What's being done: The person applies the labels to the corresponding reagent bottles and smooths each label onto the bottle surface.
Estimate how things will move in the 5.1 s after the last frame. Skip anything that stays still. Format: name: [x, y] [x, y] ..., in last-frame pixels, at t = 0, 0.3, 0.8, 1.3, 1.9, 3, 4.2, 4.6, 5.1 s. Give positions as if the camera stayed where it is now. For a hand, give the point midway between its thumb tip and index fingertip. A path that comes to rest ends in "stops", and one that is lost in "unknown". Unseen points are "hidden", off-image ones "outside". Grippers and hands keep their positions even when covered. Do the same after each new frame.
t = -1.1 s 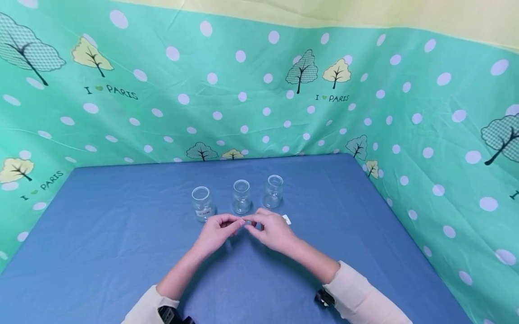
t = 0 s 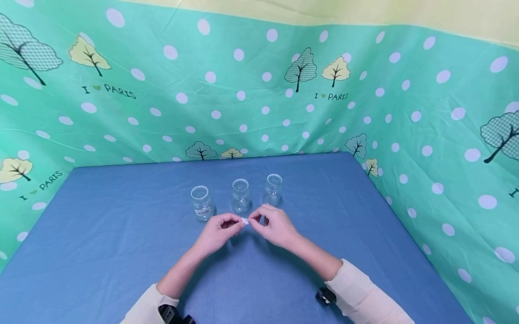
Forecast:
white handwritten label: [246, 221] [249, 218] [255, 209] [262, 205] [262, 206] [260, 207] [251, 213] stops
left hand: [241, 226] [241, 227] [240, 227] [240, 230] [240, 237] [236, 237] [240, 215] stops
right hand: [246, 222] [250, 218] [259, 208] [267, 203] [266, 204] [264, 205] [254, 213] [250, 219] [246, 222]

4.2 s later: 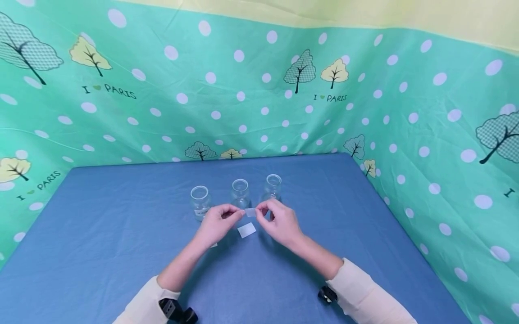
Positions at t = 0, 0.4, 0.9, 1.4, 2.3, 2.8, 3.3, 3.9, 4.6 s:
white handwritten label: [251, 212] [248, 214] [249, 214] [249, 212] [247, 210] [245, 209] [243, 207] stops
right hand: [254, 213] [250, 219] [246, 222] [247, 222] [251, 209] [250, 208] [246, 207] stops

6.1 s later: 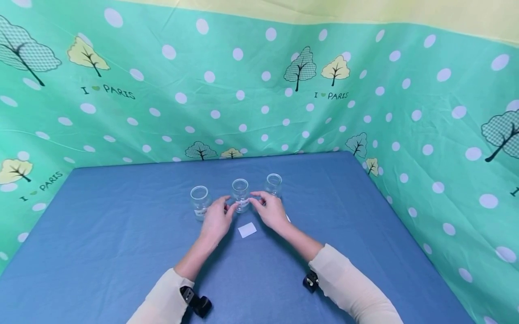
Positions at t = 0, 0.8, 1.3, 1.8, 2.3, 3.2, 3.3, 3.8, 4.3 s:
left hand: [231, 201] [229, 203] [241, 219] [263, 223] [272, 225] stops
right hand: [245, 197] [248, 200] [261, 205] [278, 211] [284, 217] stops

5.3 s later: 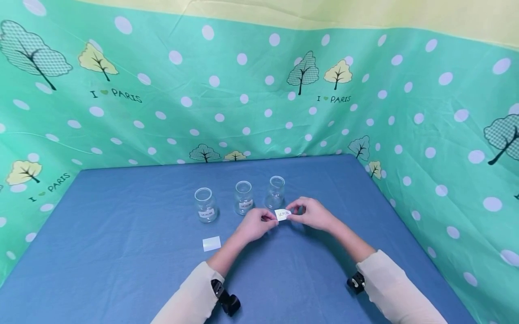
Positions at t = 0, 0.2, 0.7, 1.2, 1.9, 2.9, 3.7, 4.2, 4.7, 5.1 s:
white handwritten label: [282, 214] [282, 214] [281, 214] [281, 213] [277, 209] [278, 213] [285, 202] [294, 195] stops
glossy label backing paper: hidden hidden hidden hidden hidden hidden [279, 208] [283, 210] [285, 219] [284, 221]
right hand: [284, 216] [283, 216] [282, 216] [282, 213] [277, 215] [276, 215] [289, 201] [299, 194] stops

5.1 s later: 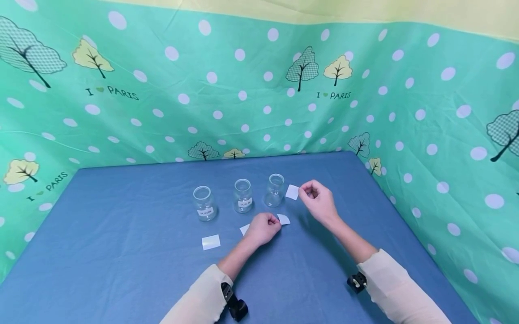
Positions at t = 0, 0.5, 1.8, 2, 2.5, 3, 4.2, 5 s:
white handwritten label: [293, 192] [292, 192] [290, 196] [290, 196] [289, 197] [287, 199] [281, 198] [279, 202]
left hand: [276, 227] [273, 230] [273, 232] [273, 232] [274, 226] [274, 211] [276, 201] [272, 204]
right hand: [298, 191] [297, 192] [295, 195] [295, 195] [295, 196] [292, 199] [282, 209] [282, 205]

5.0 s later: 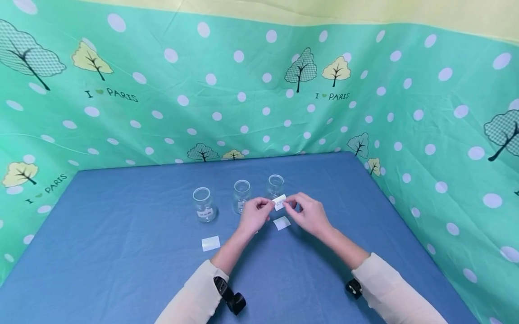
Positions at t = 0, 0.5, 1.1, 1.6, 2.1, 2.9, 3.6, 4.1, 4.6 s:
right hand: [282, 206] [285, 202] [285, 200] [283, 199] [282, 198] [281, 197] stops

